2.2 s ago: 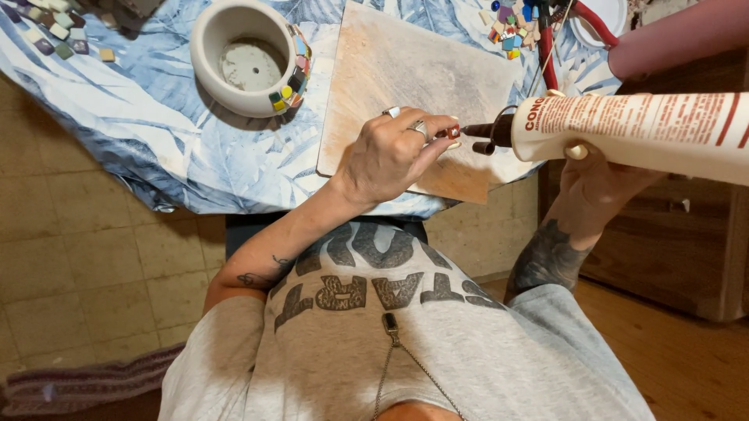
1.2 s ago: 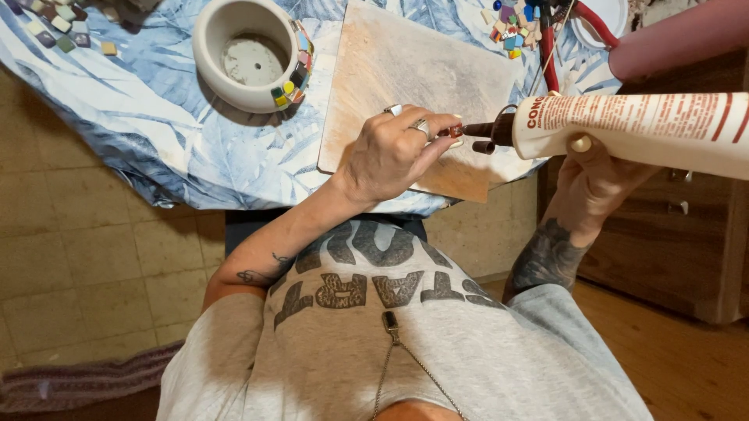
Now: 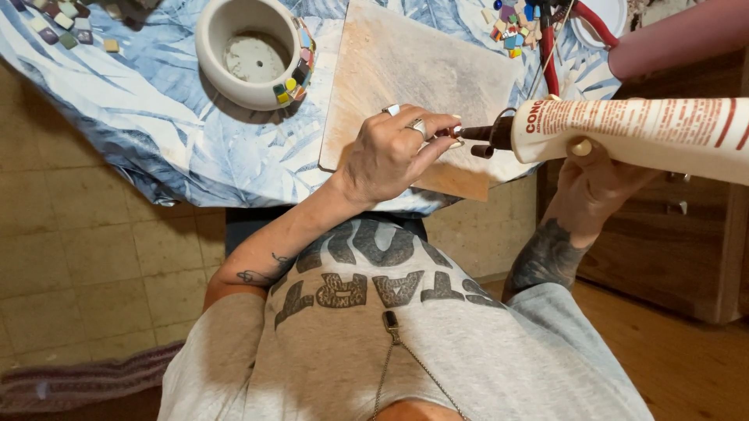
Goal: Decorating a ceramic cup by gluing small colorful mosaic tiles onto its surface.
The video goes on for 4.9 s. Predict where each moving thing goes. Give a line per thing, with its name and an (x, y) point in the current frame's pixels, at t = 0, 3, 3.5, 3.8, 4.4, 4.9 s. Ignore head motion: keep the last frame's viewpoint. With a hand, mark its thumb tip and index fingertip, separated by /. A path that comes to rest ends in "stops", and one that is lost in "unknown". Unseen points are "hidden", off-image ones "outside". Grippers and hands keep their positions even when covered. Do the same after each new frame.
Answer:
small red square tile: (454, 131) (438, 132) (439, 131) (437, 130) (436, 123) (458, 146)
left hand: (453, 142)/(439, 133) (435, 138)/(436, 123) (437, 138)/(438, 123) (435, 136)/(436, 121) (434, 132)/(443, 112) (447, 153)/(458, 139)

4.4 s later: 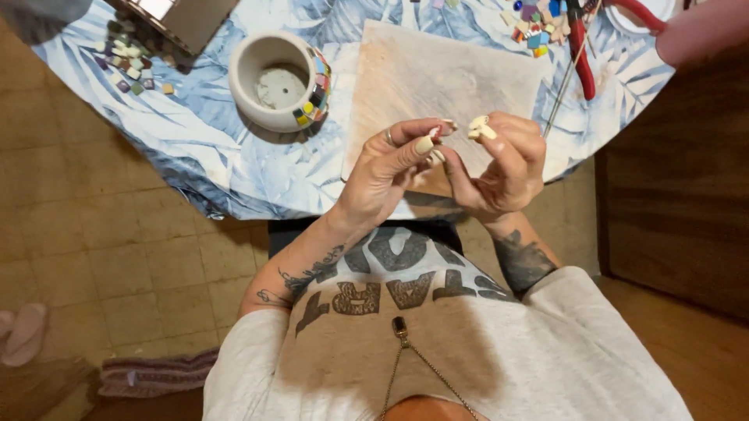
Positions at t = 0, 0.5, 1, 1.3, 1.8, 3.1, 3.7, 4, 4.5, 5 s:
ceramic cup with mosaic tiles: (279, 82) (279, 82) (279, 82) (281, 79) (375, 40) (355, 40) stops
small red square tile: (435, 133) (454, 155) (483, 136) (495, 141) (469, 9) (358, 10) (353, 5) stops
left hand: (432, 143)/(442, 121) (445, 163)/(459, 148) (280, 158)/(277, 124) (266, 97)/(265, 102) outside/(338, 32) outside/(314, 34) outside/(312, 36) outside/(317, 37) outside/(322, 36) outside/(323, 35)
right hand: (440, 143)/(483, 130) (443, 149)/(458, 152) (478, 141)/(489, 134) (489, 145)/(496, 134) (472, 8)/outside (364, 18)/outside (357, 14)/outside stops

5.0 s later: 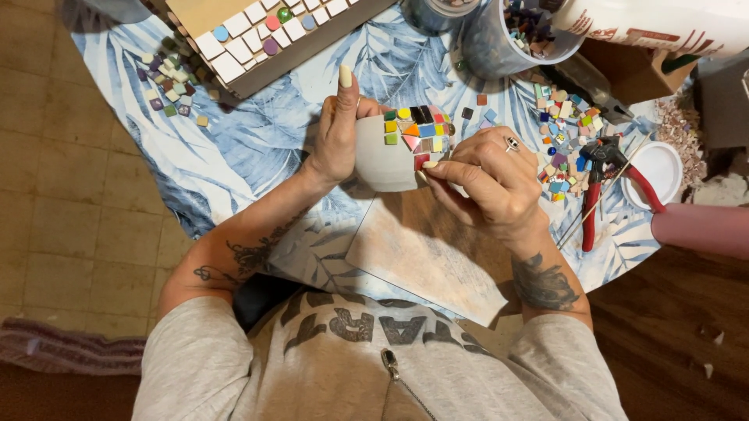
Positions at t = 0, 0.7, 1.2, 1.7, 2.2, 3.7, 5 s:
ceramic cup with mosaic tiles: (403, 149) (402, 150) (400, 151) (399, 152) (398, 153) (388, 153) (389, 162)
small red square tile: (421, 161) (419, 162) (415, 164) (415, 167) (413, 167) (396, 173) (399, 171)
left hand: (341, 78)/(377, 144) (343, 81)/(371, 142) (340, 77)/(364, 141) (340, 84)/(372, 144) (338, 85)/(369, 145) (327, 84)/(356, 144) (327, 89)/(358, 153)
right hand: (425, 167)/(434, 163) (462, 192)/(463, 158) (433, 233)/(420, 171) (426, 224)/(418, 171) (419, 222)/(416, 169) (424, 245)/(436, 202) (443, 204)/(434, 186)

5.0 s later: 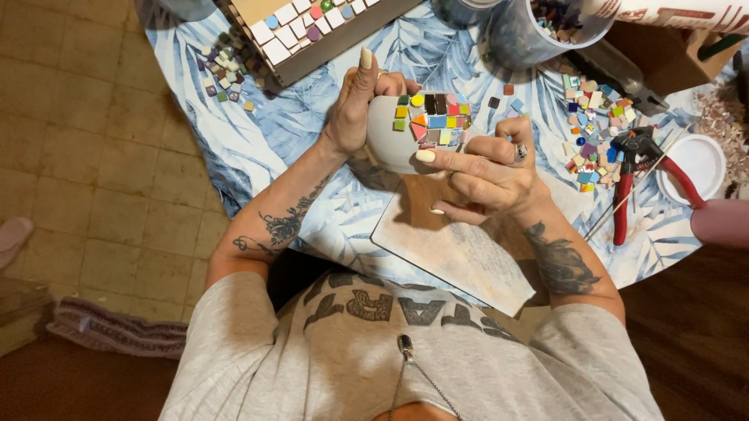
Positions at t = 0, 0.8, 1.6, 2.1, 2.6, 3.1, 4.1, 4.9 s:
small red square tile: (426, 149) (413, 150) (419, 150) (403, 173) (424, 160) (429, 159) (440, 160) (440, 168)
left hand: (364, 56)/(388, 123) (361, 56)/(382, 115) (359, 56)/(379, 116) (350, 64)/(372, 130) (369, 60)/(384, 121) (373, 62)/(386, 124) (387, 82)/(397, 129) (383, 94)/(400, 132)
right hand: (468, 181)/(460, 163) (431, 357)/(477, 335) (417, 308)/(458, 309) (410, 285)/(398, 279) (402, 278)/(394, 271) (401, 271)/(387, 263) (395, 271)/(385, 258) (396, 266)/(390, 259)

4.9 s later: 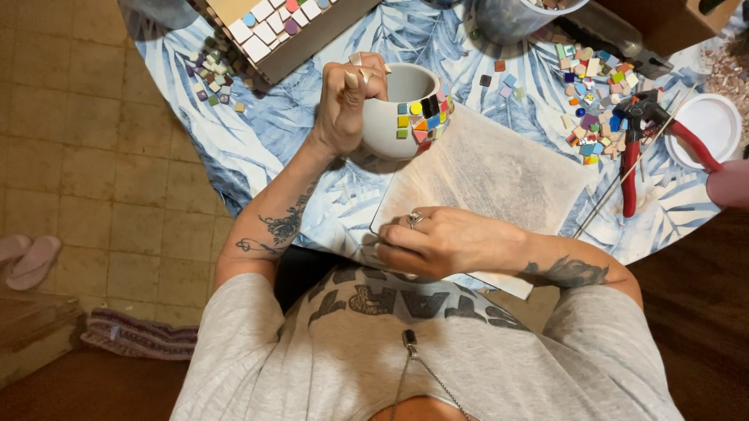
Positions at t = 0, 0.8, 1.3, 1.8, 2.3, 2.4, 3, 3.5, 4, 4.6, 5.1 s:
white glue bottle: hidden hidden hidden outside outside outside (646, 17) (563, 42) (558, 40) (547, 42) (540, 42)
ceramic cup with mosaic tiles: (404, 111) (403, 109) (402, 107) (402, 104) (383, 107) (379, 107) (373, 111) (361, 112) (361, 113) stops
left hand: (355, 74)/(384, 115) (365, 74)/(382, 114) (366, 73)/(384, 111) (372, 93)/(382, 110) (379, 117)/(385, 111) (384, 117)/(385, 105) (355, 97)/(361, 98) (344, 96)/(362, 89) stops
right hand: (388, 249)/(382, 243) (385, 250)/(387, 242) (390, 245)/(387, 239) (624, 12)/(637, 10) outside outside (622, 30)/outside (489, 89)/(573, 39) (491, 84)/(570, 40) (493, 86)/(568, 37) (483, 86)/(562, 24)

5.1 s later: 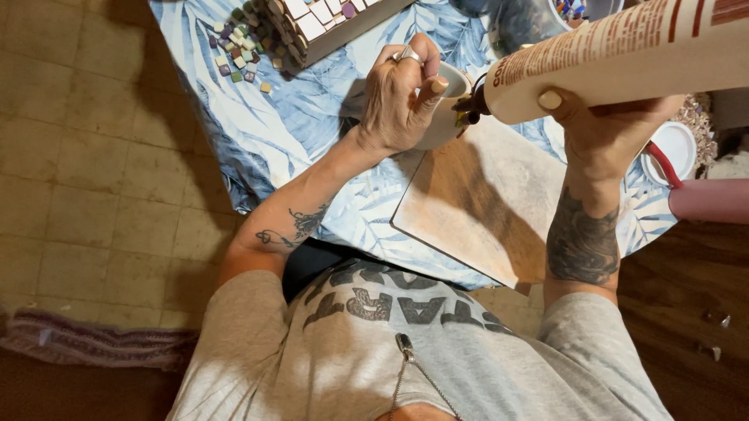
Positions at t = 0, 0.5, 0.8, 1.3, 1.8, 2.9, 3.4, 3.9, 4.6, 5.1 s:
ceramic cup with mosaic tiles: (434, 106) (432, 107) (432, 109) (433, 110) (433, 109) (449, 105) (450, 107) (458, 118) (470, 112) (471, 112)
left hand: (439, 88)/(430, 78) (437, 89)/(430, 81) (436, 89)/(430, 82) (438, 92)/(431, 84) (438, 94)/(430, 86) (444, 101)/(427, 97) (445, 102)/(433, 96) (424, 99)/(431, 94) (432, 93)/(435, 89) (431, 92)/(435, 88)
right hand: (551, 90)/(652, 41) (554, 90)/(659, 54) (552, 92)/(650, 56) (552, 90)/(651, 57) (558, 90)/(663, 56) unknown

